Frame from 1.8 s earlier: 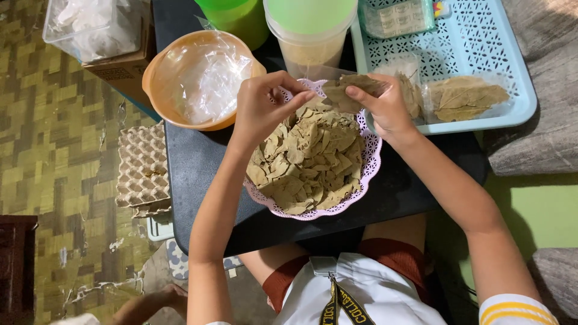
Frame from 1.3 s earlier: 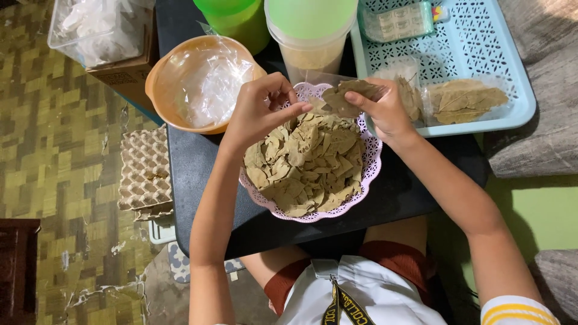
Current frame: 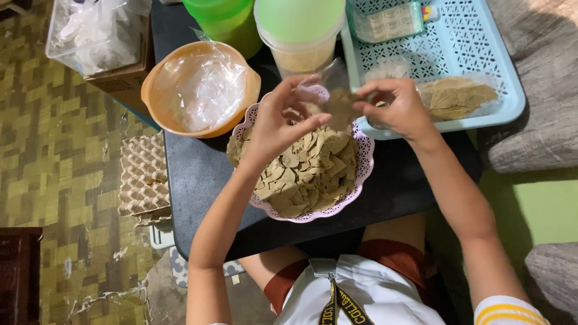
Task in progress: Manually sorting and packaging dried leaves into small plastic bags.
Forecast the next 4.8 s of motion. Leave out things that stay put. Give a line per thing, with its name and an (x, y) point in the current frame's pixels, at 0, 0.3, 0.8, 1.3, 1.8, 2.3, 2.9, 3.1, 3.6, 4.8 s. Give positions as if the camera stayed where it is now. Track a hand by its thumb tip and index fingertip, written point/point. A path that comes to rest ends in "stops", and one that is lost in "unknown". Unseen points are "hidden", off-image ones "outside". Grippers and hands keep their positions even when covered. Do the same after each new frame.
small clear bag of dried leaves: (339, 104) (349, 112) (373, 78) (413, 87) (398, 93) stops
small clear bag of long dried leaves: (456, 97) (456, 97) (456, 97) (456, 97) (456, 97) (465, 95) (483, 59) (466, 54) (473, 89) (457, 107)
left hand: (330, 120)/(321, 85) (346, 126)/(342, 119) (363, 80)/(365, 78) (415, 91)/(404, 81) (429, 99)/(419, 87) (443, 102)/(448, 84) (459, 79)/(459, 78) (441, 77)/(442, 75) (464, 84)/(460, 76) (404, 55)/(396, 42)
right hand: (353, 117)/(355, 99) (356, 127)/(364, 107) (351, 164)/(354, 161) (358, 173)/(352, 165) (360, 172)/(352, 166) (359, 168)/(350, 161) (363, 167)/(353, 160) (359, 169)/(352, 162) (355, 168)/(349, 161) (361, 164)/(357, 158)

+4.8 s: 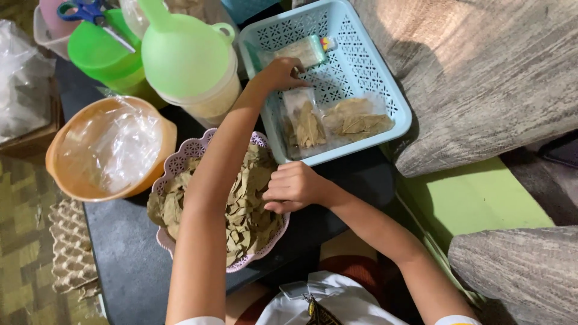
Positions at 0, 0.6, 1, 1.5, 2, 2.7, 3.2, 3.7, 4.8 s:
small clear plastic bag: hidden hidden (300, 67) (240, 138) (202, 165) (213, 185) (217, 183) (219, 183) (229, 192)
left hand: (310, 86)/(302, 74) (324, 82)/(319, 81) (314, 54)/(308, 53) (233, 130)/(234, 127) (201, 187)/(196, 184) (201, 191)/(195, 186) (195, 182)/(191, 173) (188, 191)/(180, 170) (219, 217)/(226, 215)
right hand: (266, 208)/(268, 199) (266, 205)/(272, 196) (266, 208)/(265, 198) (270, 170)/(266, 159) (211, 169)/(221, 159) (223, 180)/(225, 177) (230, 175)/(237, 179) (233, 179)/(239, 177) (237, 195)/(220, 173)

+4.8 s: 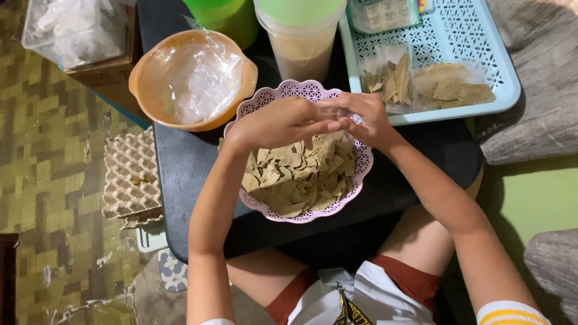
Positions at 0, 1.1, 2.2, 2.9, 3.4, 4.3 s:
small clear plastic bag: (339, 117) (325, 122) (323, 126) (328, 115) (332, 107) (340, 100)
left hand: (341, 131)/(335, 138) (332, 138)/(335, 129) (333, 148)/(339, 144) (302, 136)/(316, 106) (285, 116)/(282, 112) (314, 128)/(323, 123)
right hand: (342, 125)/(320, 104) (310, 139)/(316, 110) (310, 142)/(310, 115) (319, 126)/(321, 105) (322, 119)/(323, 92) (326, 110)/(334, 79)

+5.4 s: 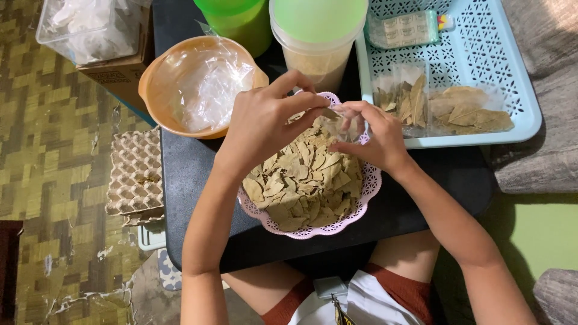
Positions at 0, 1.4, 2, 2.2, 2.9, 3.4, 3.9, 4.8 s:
small clear plastic bag: (344, 125) (350, 123) (351, 114) (356, 108) (361, 121) (366, 110) (362, 109) (359, 110)
dried bay leaf: (332, 122) (347, 122) (355, 118) (359, 112) (364, 125) (372, 122) stops
dried bay leaf: hidden hidden hidden hidden hidden hidden (289, 129) (286, 88)
left hand: (322, 105)/(324, 102) (338, 115)/(336, 119) (326, 119)/(330, 117) (329, 116)/(328, 117) (331, 134)/(340, 136) (280, 127)/(288, 119) (280, 132)/(285, 126) (275, 79)/(281, 76)
right hand: (328, 148)/(337, 107) (333, 130)/(340, 108) (382, 107)/(374, 69) (381, 108)/(351, 85) (373, 110)/(358, 113) (385, 98)/(367, 103) (385, 98)/(363, 100) (379, 105)/(361, 103)

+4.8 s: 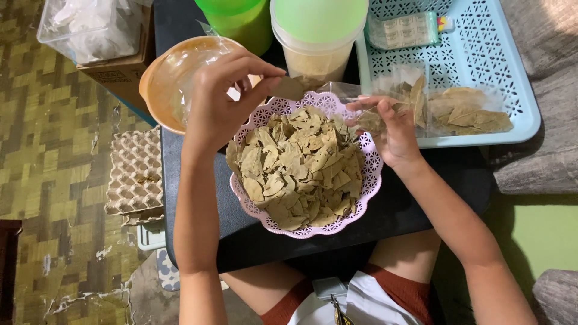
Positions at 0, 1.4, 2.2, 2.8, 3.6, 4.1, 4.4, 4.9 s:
small clear plastic bag: (359, 110) (359, 118) (359, 120) (353, 118) (350, 117) (352, 118) (349, 109) (346, 112)
dried bay leaf: (288, 88) (347, 113) (351, 119) (349, 113) hidden hidden hidden hidden
left hand: (277, 78)/(283, 75) (330, 111)/(329, 103) (337, 115)/(339, 107) (325, 112)/(329, 109) (334, 112)/(342, 107) (348, 126)/(353, 107) (328, 103)/(340, 95) (334, 103)/(337, 99)
right hand: (380, 105)/(362, 103) (354, 115)/(354, 114) (361, 114)/(356, 115) (355, 117)/(349, 120) (346, 131)/(346, 118) (351, 127)/(353, 119) (345, 128)/(350, 107) (344, 133)/(349, 112)

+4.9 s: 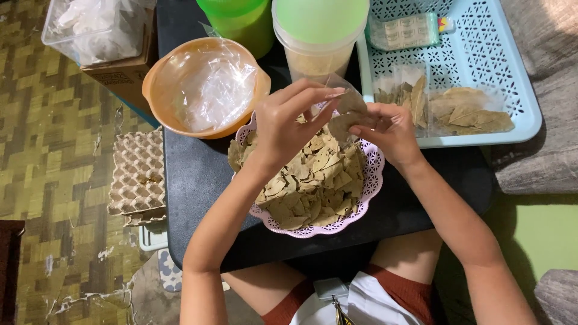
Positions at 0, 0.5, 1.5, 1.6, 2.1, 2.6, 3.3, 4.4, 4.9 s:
dried bay leaf: hidden hidden hidden hidden hidden hidden hidden (303, 100) (306, 81)
left hand: (336, 100)/(339, 96) (335, 101)/(332, 104) (348, 116)/(352, 108) (350, 116)/(357, 108) (339, 113)/(333, 110) (339, 117)/(343, 114) (320, 98)/(320, 97) (297, 101)/(300, 90) (285, 72)/(286, 71)
right hand: (346, 131)/(350, 110) (346, 130)/(354, 125) (345, 128)/(354, 129) (343, 129)/(353, 130) (338, 129)/(343, 119) (343, 124)/(343, 121) (348, 122)/(348, 125) (355, 112)/(364, 124) (353, 118)/(348, 111)

